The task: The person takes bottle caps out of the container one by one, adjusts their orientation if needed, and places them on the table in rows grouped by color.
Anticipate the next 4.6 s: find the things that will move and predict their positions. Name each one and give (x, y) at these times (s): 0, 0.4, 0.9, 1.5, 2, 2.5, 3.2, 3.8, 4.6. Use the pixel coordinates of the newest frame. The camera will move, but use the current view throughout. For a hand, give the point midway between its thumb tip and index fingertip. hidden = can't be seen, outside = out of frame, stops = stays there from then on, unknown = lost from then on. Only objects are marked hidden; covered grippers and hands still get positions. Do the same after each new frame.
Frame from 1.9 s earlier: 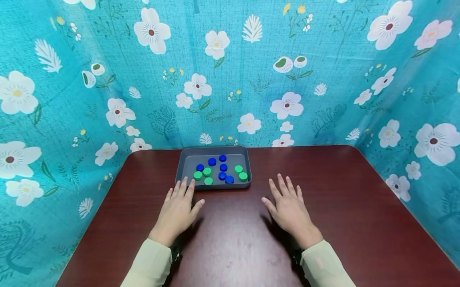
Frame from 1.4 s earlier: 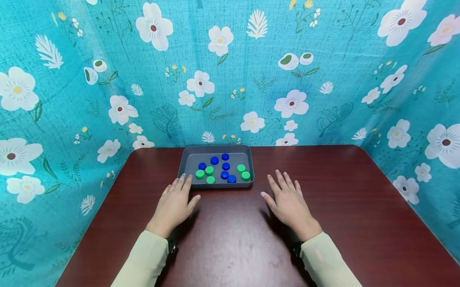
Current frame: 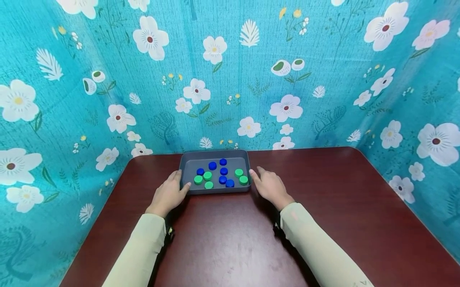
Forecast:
gray rectangular tray: (215, 171) (215, 172) (214, 172) (215, 173) (217, 173) (224, 175) (233, 180) (241, 185) (242, 185)
blue bottle cap: (212, 166) (212, 166) (212, 166) (212, 166) (214, 167) (220, 168) (228, 173) (237, 178) (237, 178)
blue bottle cap: (201, 171) (201, 171) (201, 172) (200, 172) (203, 173) (208, 174) (216, 180) (225, 184) (225, 184)
left hand: (188, 177) (183, 174) (179, 173) (181, 177) (183, 178) (189, 180) (197, 184) (206, 190) (207, 191)
right hand: (258, 168) (254, 167) (255, 164) (254, 167) (256, 168) (263, 169) (272, 174) (283, 180) (283, 181)

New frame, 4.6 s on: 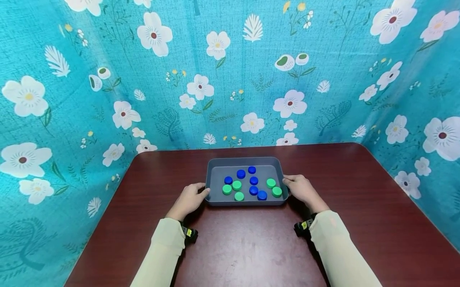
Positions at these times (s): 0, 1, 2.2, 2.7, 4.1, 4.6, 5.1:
left hand: (211, 187) (212, 170) stops
right hand: (287, 177) (287, 177) (260, 152) (240, 162) (240, 173) stops

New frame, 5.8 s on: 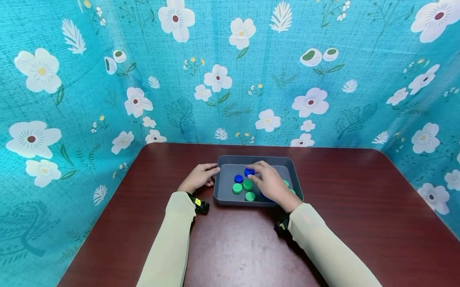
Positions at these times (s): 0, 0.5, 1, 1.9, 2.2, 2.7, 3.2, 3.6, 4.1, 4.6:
blue bottle cap: (249, 172) (240, 180) (233, 196) (220, 210) (218, 214) (217, 216) stops
right hand: (250, 172) (242, 181) (234, 196) (222, 211) (220, 214) (220, 216) (218, 219) stops

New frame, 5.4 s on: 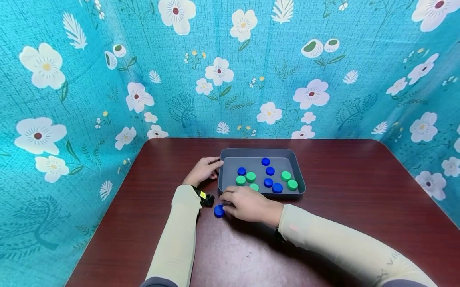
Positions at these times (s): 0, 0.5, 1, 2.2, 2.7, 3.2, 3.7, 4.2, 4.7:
right hand: (225, 205) (228, 191) (233, 176) (242, 167) stops

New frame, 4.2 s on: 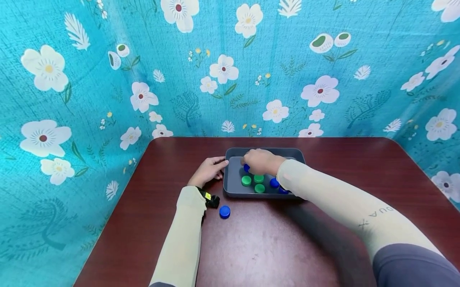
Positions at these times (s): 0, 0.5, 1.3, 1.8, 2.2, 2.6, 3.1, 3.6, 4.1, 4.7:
blue bottle cap: (247, 167) (247, 167) (244, 171) (246, 174) (248, 180) (249, 186) (247, 191) (245, 198) (245, 203) (245, 206)
right hand: (248, 168) (247, 169) (245, 172) (246, 176) (248, 182) (250, 187) (248, 193) (247, 200) (246, 205) (246, 208)

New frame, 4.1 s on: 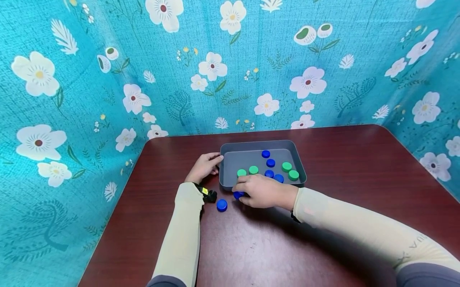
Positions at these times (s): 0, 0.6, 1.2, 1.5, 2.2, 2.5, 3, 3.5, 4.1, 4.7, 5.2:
blue bottle cap: (239, 195) (239, 198) (237, 205) stops
right hand: (240, 196) (240, 200) (238, 206) (237, 207) (236, 208) (237, 208) (238, 208) (237, 209) (237, 209) (239, 206) (245, 205)

